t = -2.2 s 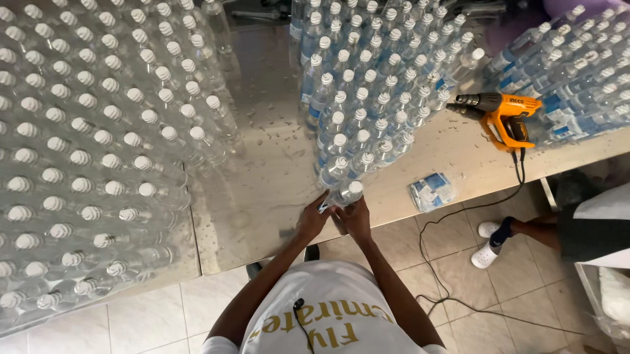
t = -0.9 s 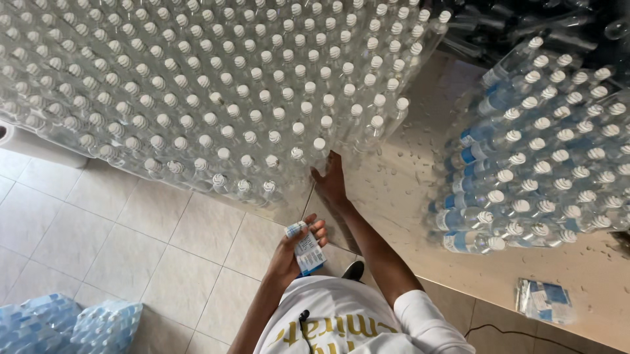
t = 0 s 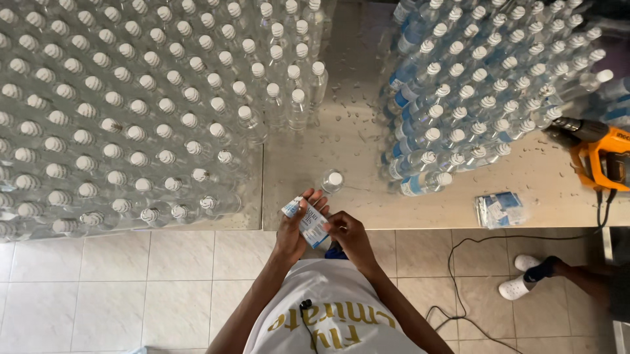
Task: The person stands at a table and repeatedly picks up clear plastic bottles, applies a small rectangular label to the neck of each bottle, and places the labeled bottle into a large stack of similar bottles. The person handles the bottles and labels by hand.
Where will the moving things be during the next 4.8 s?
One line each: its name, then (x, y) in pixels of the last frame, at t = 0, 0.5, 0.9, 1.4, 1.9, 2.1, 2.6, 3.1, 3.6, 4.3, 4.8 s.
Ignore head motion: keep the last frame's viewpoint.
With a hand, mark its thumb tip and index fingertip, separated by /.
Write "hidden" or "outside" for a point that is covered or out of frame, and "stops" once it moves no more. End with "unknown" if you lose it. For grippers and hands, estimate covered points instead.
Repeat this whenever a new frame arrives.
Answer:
stack of blue and white labels: (307, 221) (302, 219) (304, 224) (308, 206) (304, 176) (306, 178) (310, 177) (310, 174) (311, 173) (308, 187) (306, 190)
blue and white sleeve label: hidden (312, 217) (326, 216) (326, 198) (333, 172) (334, 174) (336, 183) (333, 183) (330, 184) (330, 187) hidden
left hand: (303, 202)/(312, 189) (284, 197)/(304, 188) (304, 200)/(312, 195) (325, 192)/(329, 196) (320, 163)/(324, 166) (321, 166)/(325, 168) (324, 172)/(330, 173) (325, 171)/(327, 168) (320, 173)/(324, 169) (323, 190)/(319, 174) (316, 191)/(313, 181)
right hand: (324, 226)/(327, 226) (321, 220)/(322, 213) (332, 216)/(334, 202) (339, 199)/(338, 196) (354, 179)/(356, 181) (354, 182)/(355, 184) (345, 198)/(341, 199) (336, 199)/(337, 194) (336, 198)/(341, 180) (328, 200)/(333, 157) (324, 201)/(332, 162)

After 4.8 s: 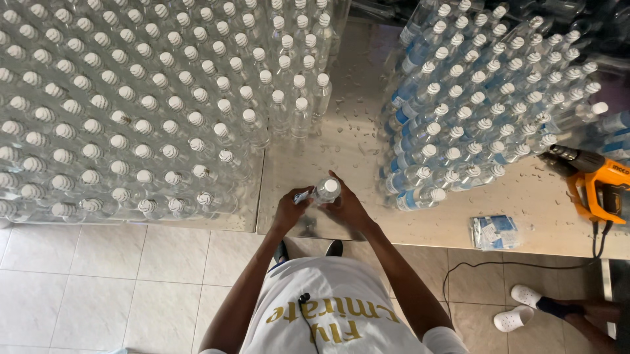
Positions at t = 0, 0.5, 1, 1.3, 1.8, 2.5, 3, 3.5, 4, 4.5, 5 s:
stack of blue and white labels: (302, 197) (306, 200) (308, 195) (322, 200) (327, 201) (340, 201) (365, 200) (396, 199) (429, 200) (437, 193) (354, 226)
clear bottle with white cap: (421, 198) (421, 198) (421, 198) (421, 198) (421, 198) (421, 198) (421, 198) (451, 205) (493, 198) (508, 186) hidden
clear bottle with white cap: (327, 192) (328, 192) (333, 193) (348, 197) (352, 199) (401, 203) (411, 203) (435, 203) (478, 195) (491, 190) (492, 187)
blue and white sleeve label: hidden hidden hidden hidden hidden (396, 204) hidden hidden hidden hidden (483, 188)
left hand: (312, 198)/(310, 188) (314, 201)/(313, 191) (316, 196)/(317, 191) (328, 200)/(331, 193) (333, 202)/(335, 195) (349, 202)/(351, 200) (376, 207)/(374, 185) (410, 207)/(393, 181) (443, 202)/(422, 180) (448, 197)/(433, 171) (369, 232)/(359, 214)
right hand: (319, 208)/(330, 171) (319, 209)/(330, 173) (324, 208)/(339, 174) (337, 211)/(353, 179) (336, 212)/(359, 183) (372, 214)/(402, 213) (384, 211)/(413, 215) (409, 212)/(451, 211) (436, 207)/(485, 206) (451, 195)/(503, 196) (451, 188)/(509, 195)

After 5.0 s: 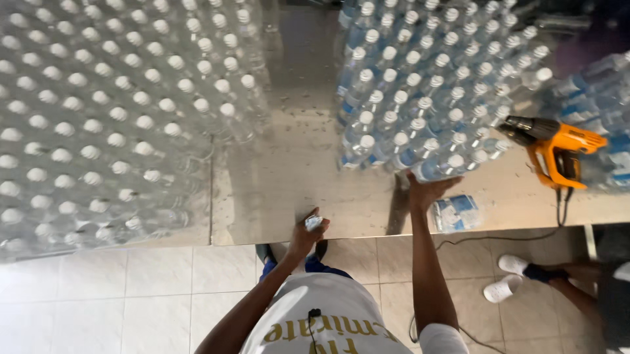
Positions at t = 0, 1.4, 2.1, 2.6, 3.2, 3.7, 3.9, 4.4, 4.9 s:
stack of blue and white labels: (313, 222) (239, 232) (259, 225) (255, 216) (259, 179) (251, 174) (255, 176) (258, 191) (263, 194)
clear bottle with white cap: (440, 167) (384, 182) stops
clear bottle with white cap: (162, 219) (284, 188) (276, 189) (276, 189) (276, 189) (276, 189) (276, 189) (282, 187) (289, 186)
blue and white sleeve label: (429, 170) (373, 185) stops
blue and white sleeve label: hidden hidden (265, 225) (269, 204) (280, 181) (277, 179) (279, 183) (284, 189) (288, 192)
left hand: (328, 227)/(318, 209) (225, 206)/(253, 201) (240, 201)/(262, 194) (271, 205)/(270, 207) (276, 171)/(276, 178) (269, 171)/(273, 167) (274, 173)/(279, 168) (280, 199)/(277, 175) (281, 197)/(280, 182)
right hand: (407, 172)/(463, 173) (276, 200)/(302, 179) (272, 221)/(275, 216) (275, 203)/(275, 199) (295, 189)/(296, 190) (289, 197)/(288, 193) (291, 197)/(290, 183) (291, 198)/(293, 172) (288, 203)/(296, 174)

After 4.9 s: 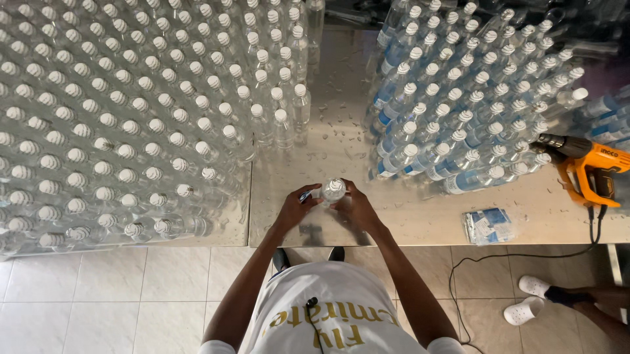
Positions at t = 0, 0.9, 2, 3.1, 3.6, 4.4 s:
stack of blue and white labels: (305, 198) (295, 204) (251, 251) (306, 230) (296, 235) (297, 196)
clear bottle with white cap: (333, 191) (347, 192) (394, 162) stops
blue and white sleeve label: (329, 197) (336, 196) (385, 168) stops
blue and white sleeve label: hidden hidden hidden (315, 231) (324, 234) (326, 197)
left hand: (322, 201)/(321, 187) (307, 205)/(310, 198) (245, 234)/(252, 218) (311, 216)/(316, 201) (300, 211)/(308, 211) (318, 187)/(319, 184)
right hand: (330, 207)/(338, 180) (336, 200)/(357, 175) (250, 204)/(254, 178) (316, 233)/(326, 224) (327, 224)/(326, 217) (342, 205)/(336, 189)

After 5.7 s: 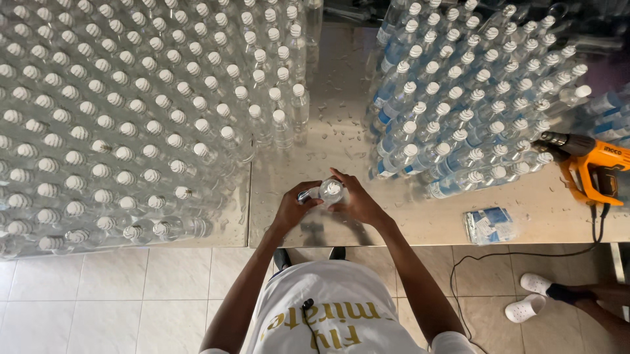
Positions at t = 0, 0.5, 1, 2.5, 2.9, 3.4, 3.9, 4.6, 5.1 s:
stack of blue and white labels: (306, 196) (305, 200) (307, 201) (245, 269) (260, 241) (287, 228) (292, 230) (294, 229) (289, 193)
clear bottle with white cap: (281, 131) (281, 131) (281, 131) (281, 130) (300, 175) (316, 208) stops
blue and white sleeve label: hidden hidden hidden hidden hidden hidden (299, 230) (318, 222) (319, 194)
left hand: (323, 200)/(321, 182) (314, 205)/(316, 193) (314, 206)/(316, 195) (241, 251)/(245, 231) (256, 220)/(264, 205) (284, 204)/(293, 194) (279, 210)/(292, 197) (313, 220)/(316, 214) (310, 185)/(311, 181)
right hand: (327, 212)/(332, 168) (325, 211)/(329, 182) (320, 215)/(335, 177) (271, 142)/(295, 120) (291, 185)/(314, 163) (339, 235)/(339, 227) (302, 231)/(308, 228) (328, 214)/(320, 209) (330, 203)/(338, 201)

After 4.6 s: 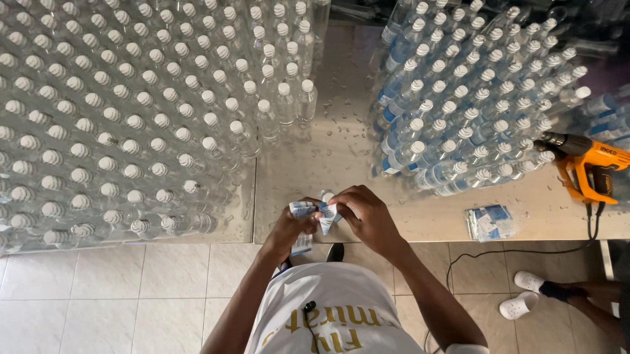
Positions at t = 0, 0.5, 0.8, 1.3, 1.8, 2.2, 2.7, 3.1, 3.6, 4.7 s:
stack of blue and white labels: (302, 222) (297, 186) (300, 187) (293, 200) (302, 209) (304, 208) (307, 208) (306, 209) (320, 208) (240, 265)
clear bottle with white cap: (327, 200) (327, 200) (327, 200) (327, 200) (327, 201) (328, 200) (328, 202) (328, 203) (342, 204) hidden
blue and white sleeve label: (328, 215) (328, 188) (328, 191) (327, 201) (326, 204) (326, 204) (325, 207) (325, 208) (337, 208) hidden
left hand: (321, 214)/(324, 208) (319, 178)/(320, 175) (320, 181)/(322, 178) (312, 199)/(316, 184) (320, 210)/(320, 193) (320, 211)/(316, 195) (318, 210)/(315, 195) (318, 212)/(316, 196) (325, 212)/(326, 197) (230, 243)/(235, 228)
right hand: (338, 207)/(331, 201) (340, 196)/(348, 194) (340, 200)/(348, 198) (332, 217)/(339, 207) (328, 217)/(327, 182) (328, 219)/(328, 188) (322, 217)/(326, 194) (323, 218)/(326, 195) (326, 214)/(344, 188) (209, 205)/(213, 177)

